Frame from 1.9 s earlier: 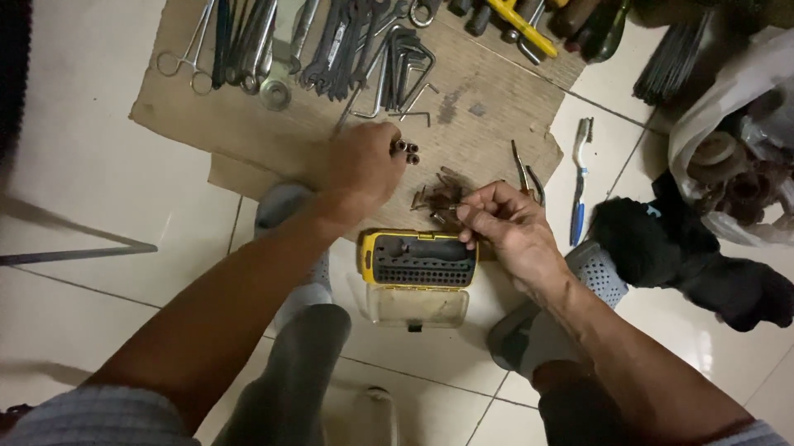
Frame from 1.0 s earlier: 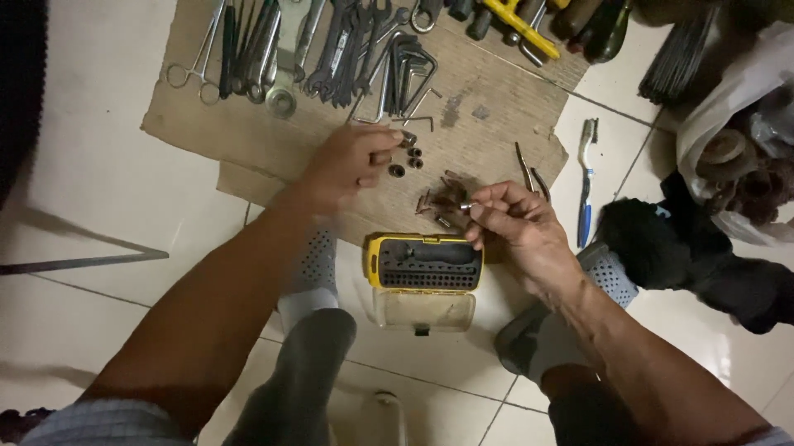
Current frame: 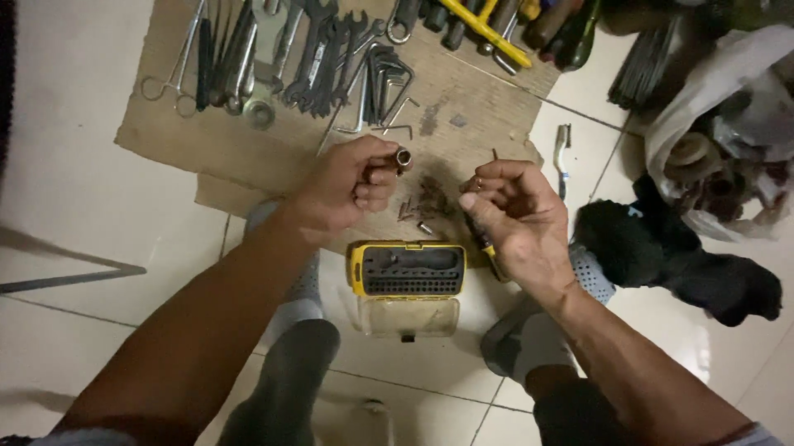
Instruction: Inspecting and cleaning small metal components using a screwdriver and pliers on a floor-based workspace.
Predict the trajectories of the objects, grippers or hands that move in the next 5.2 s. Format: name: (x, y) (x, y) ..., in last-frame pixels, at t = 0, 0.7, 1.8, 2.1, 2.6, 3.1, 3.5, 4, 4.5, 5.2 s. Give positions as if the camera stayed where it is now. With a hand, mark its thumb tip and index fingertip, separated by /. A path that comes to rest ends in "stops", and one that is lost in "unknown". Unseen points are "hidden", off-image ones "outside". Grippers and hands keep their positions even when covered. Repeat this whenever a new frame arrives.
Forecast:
small steel socket: (478, 185) (479, 188) (482, 185) (460, 176) (431, 164) (409, 155) (409, 156) (405, 155) (413, 155) (406, 158)
large chrome socket: (403, 157) (408, 161) (404, 166) (398, 162) (390, 157) (384, 152) (382, 153) (382, 153) (390, 151) (392, 149)
left hand: (398, 146)/(375, 158) (399, 148)/(378, 160) (396, 153)/(381, 164) (391, 149)/(385, 150) (388, 153)/(379, 152) (385, 158)/(377, 150) (359, 171)/(353, 148) (373, 163)/(370, 156) (381, 183)/(377, 144) (379, 178)/(379, 137)
right hand: (467, 199)/(480, 173) (466, 200)/(477, 179) (495, 179)/(474, 171) (462, 179)/(461, 164) (425, 173)/(422, 160) (426, 173)/(419, 155) (433, 182)/(435, 159) (419, 166)/(410, 150) (417, 178)/(409, 150) (412, 172)/(406, 153)

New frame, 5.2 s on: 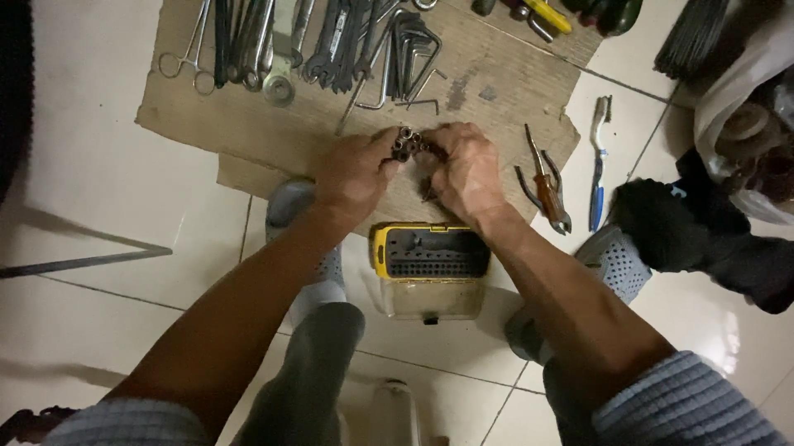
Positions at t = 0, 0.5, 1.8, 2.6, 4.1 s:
short shiny socket: (447, 209) (447, 209) (447, 209) (448, 205) (591, 158)
small rusty socket: hidden hidden hidden (422, 190) (499, 145)
left hand: (392, 163)/(393, 120) (392, 160)/(395, 122) (382, 158)/(374, 145) (418, 192)/(419, 194) (519, 160)/(509, 113)
right hand: (427, 157)/(420, 137) (425, 161)/(420, 141) (462, 168)/(468, 154) (456, 219)/(463, 205) (547, 172)/(565, 142)

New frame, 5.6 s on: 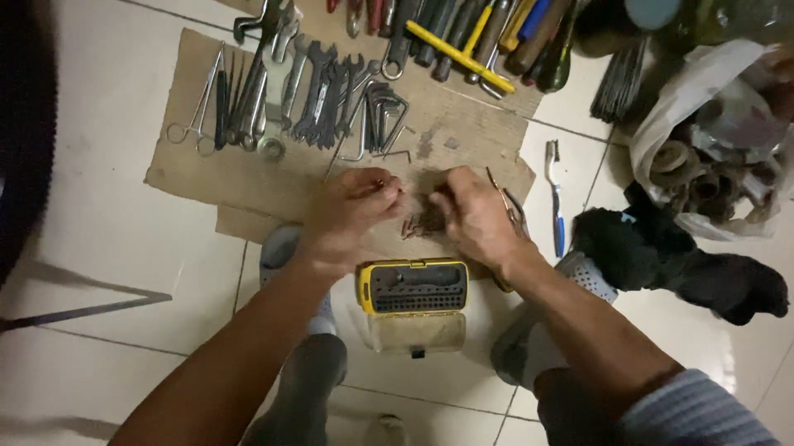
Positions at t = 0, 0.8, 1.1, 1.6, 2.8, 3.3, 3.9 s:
left hand: (383, 184)/(389, 183) (381, 199)/(379, 172) (378, 195)/(379, 164) (376, 205)/(386, 160) (382, 206)/(386, 165) (386, 209)/(392, 160) (374, 208)/(386, 171)
right hand: (430, 194)/(438, 186) (400, 207)/(409, 200) (401, 209)/(418, 184) (431, 210)/(402, 171) (420, 207)/(413, 191) (418, 216)/(413, 191) (408, 207)/(398, 176)

